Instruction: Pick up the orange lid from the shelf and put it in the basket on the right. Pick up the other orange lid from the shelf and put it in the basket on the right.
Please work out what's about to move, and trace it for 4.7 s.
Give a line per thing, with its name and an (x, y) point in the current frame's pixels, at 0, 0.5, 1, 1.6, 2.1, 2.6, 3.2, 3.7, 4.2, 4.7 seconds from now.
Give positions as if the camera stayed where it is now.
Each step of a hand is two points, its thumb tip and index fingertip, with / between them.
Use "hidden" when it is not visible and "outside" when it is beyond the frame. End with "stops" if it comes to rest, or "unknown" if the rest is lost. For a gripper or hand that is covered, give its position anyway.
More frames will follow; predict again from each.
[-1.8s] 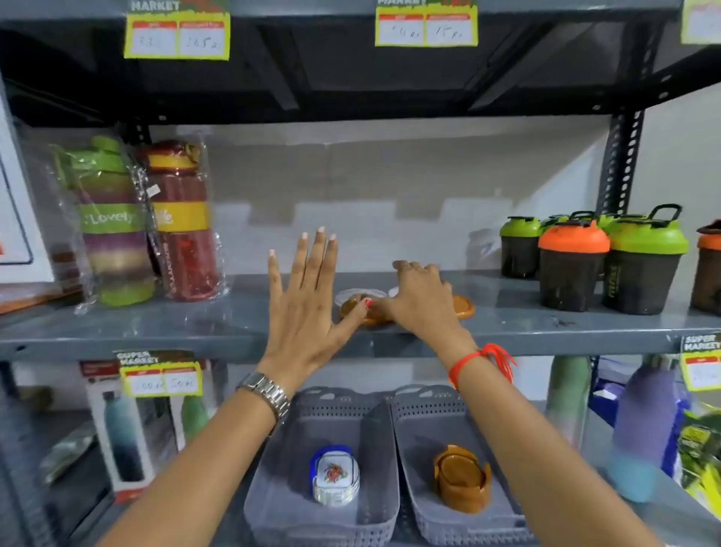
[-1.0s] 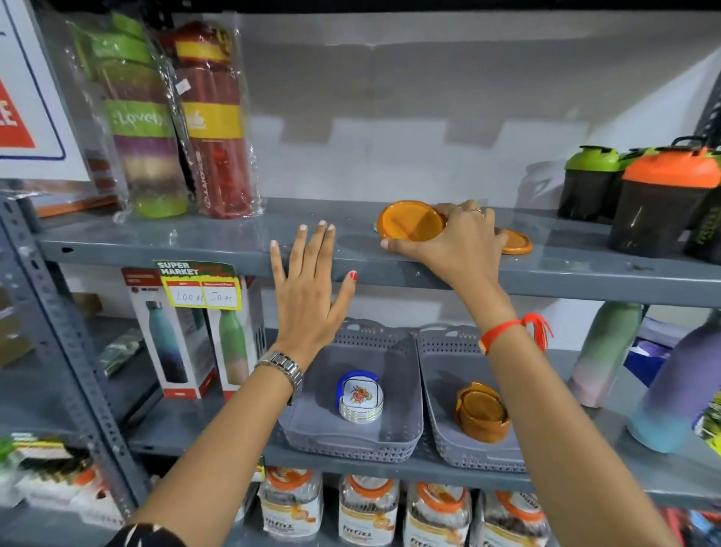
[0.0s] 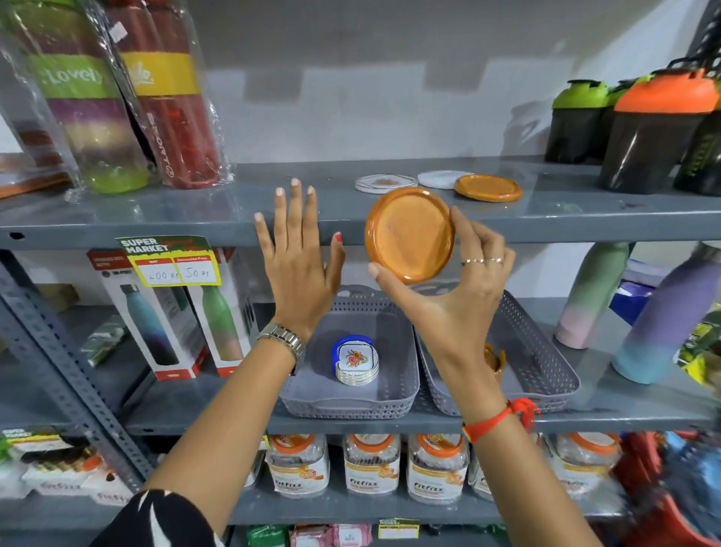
round orange lid: (410, 235) (464, 328) (468, 346) (470, 345) (470, 345) (470, 345) (470, 345) (470, 345) (470, 345) hidden
round orange lid: (488, 187) (488, 187) (488, 187) (488, 187) (488, 187) (476, 182) (433, 141) (433, 113) (479, 264) (473, 345)
left hand: (339, 227)/(306, 186) (359, 234)/(340, 192) stops
right hand: (377, 262)/(450, 213) (446, 328)/(488, 336) (455, 356)/(499, 351) (467, 317)/(483, 308) (468, 168)/(510, 159) (456, 189)/(505, 181) (392, 177)/(475, 110) (385, 161)/(481, 87) (445, 287)/(515, 245) (455, 350)/(492, 347)

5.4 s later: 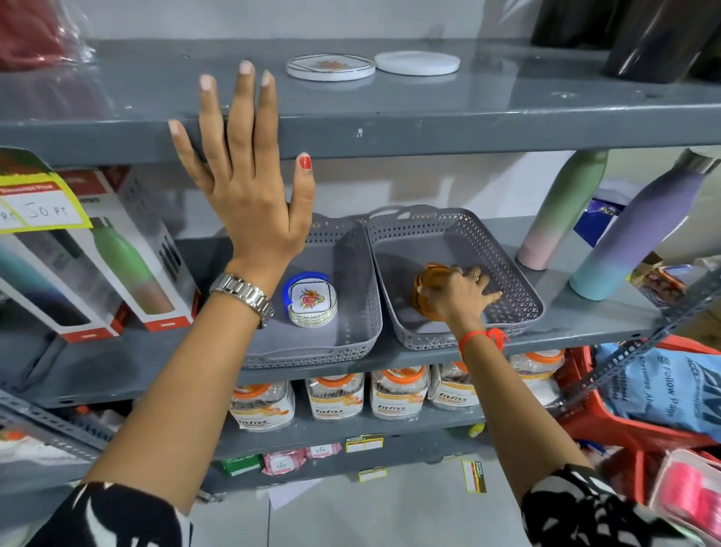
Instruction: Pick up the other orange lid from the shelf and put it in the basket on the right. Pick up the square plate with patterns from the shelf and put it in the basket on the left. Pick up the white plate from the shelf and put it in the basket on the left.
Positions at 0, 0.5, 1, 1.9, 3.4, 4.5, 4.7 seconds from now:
small floral patterned plate: (330, 67) (330, 67) (330, 64) outside (304, 304) (302, 296) (302, 296)
right hand: (424, 288)/(453, 276) (455, 107)/(420, 112) (299, 66)/(344, 29) (312, 44)/outside (293, 316)/(322, 311) (394, 83)/(390, 74) (392, 23)/outside

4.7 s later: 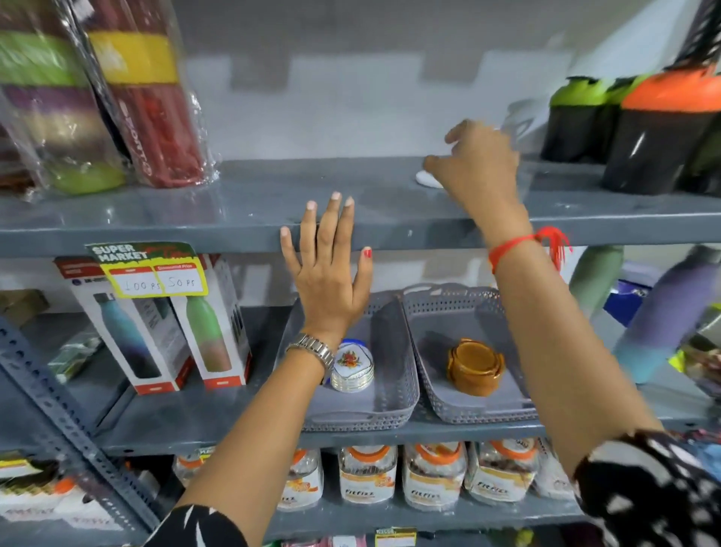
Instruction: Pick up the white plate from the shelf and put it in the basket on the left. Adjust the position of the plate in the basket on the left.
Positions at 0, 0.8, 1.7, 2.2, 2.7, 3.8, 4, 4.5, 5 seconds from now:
small white plate with floral face: (429, 178) (431, 139) (466, 72) (456, 215) (450, 299) (352, 359) (349, 355) stops
left hand: (362, 239)/(342, 196) (363, 241)/(344, 197) (363, 239)/(344, 200) (365, 237)/(344, 199) (362, 241)/(344, 198) (362, 238)/(342, 199) (363, 239)/(340, 199) (322, 333)/(320, 317) (310, 320)/(335, 340)
right hand: (433, 160)/(450, 143) (402, 166)/(457, 107) (390, 141)/(509, 43) unknown

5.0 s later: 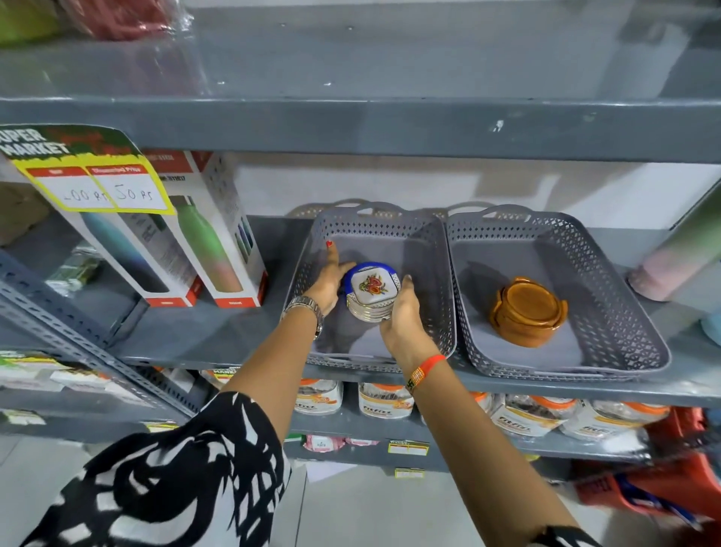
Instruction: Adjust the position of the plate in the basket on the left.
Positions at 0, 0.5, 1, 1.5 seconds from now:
left hand: (330, 243)/(360, 267) (342, 221)/(358, 234) (488, 243)/(491, 271) (491, 251)/(494, 287)
right hand: (402, 277)/(371, 283) (419, 259)/(440, 271) (583, 273)/(579, 289) (583, 284)/(554, 301)

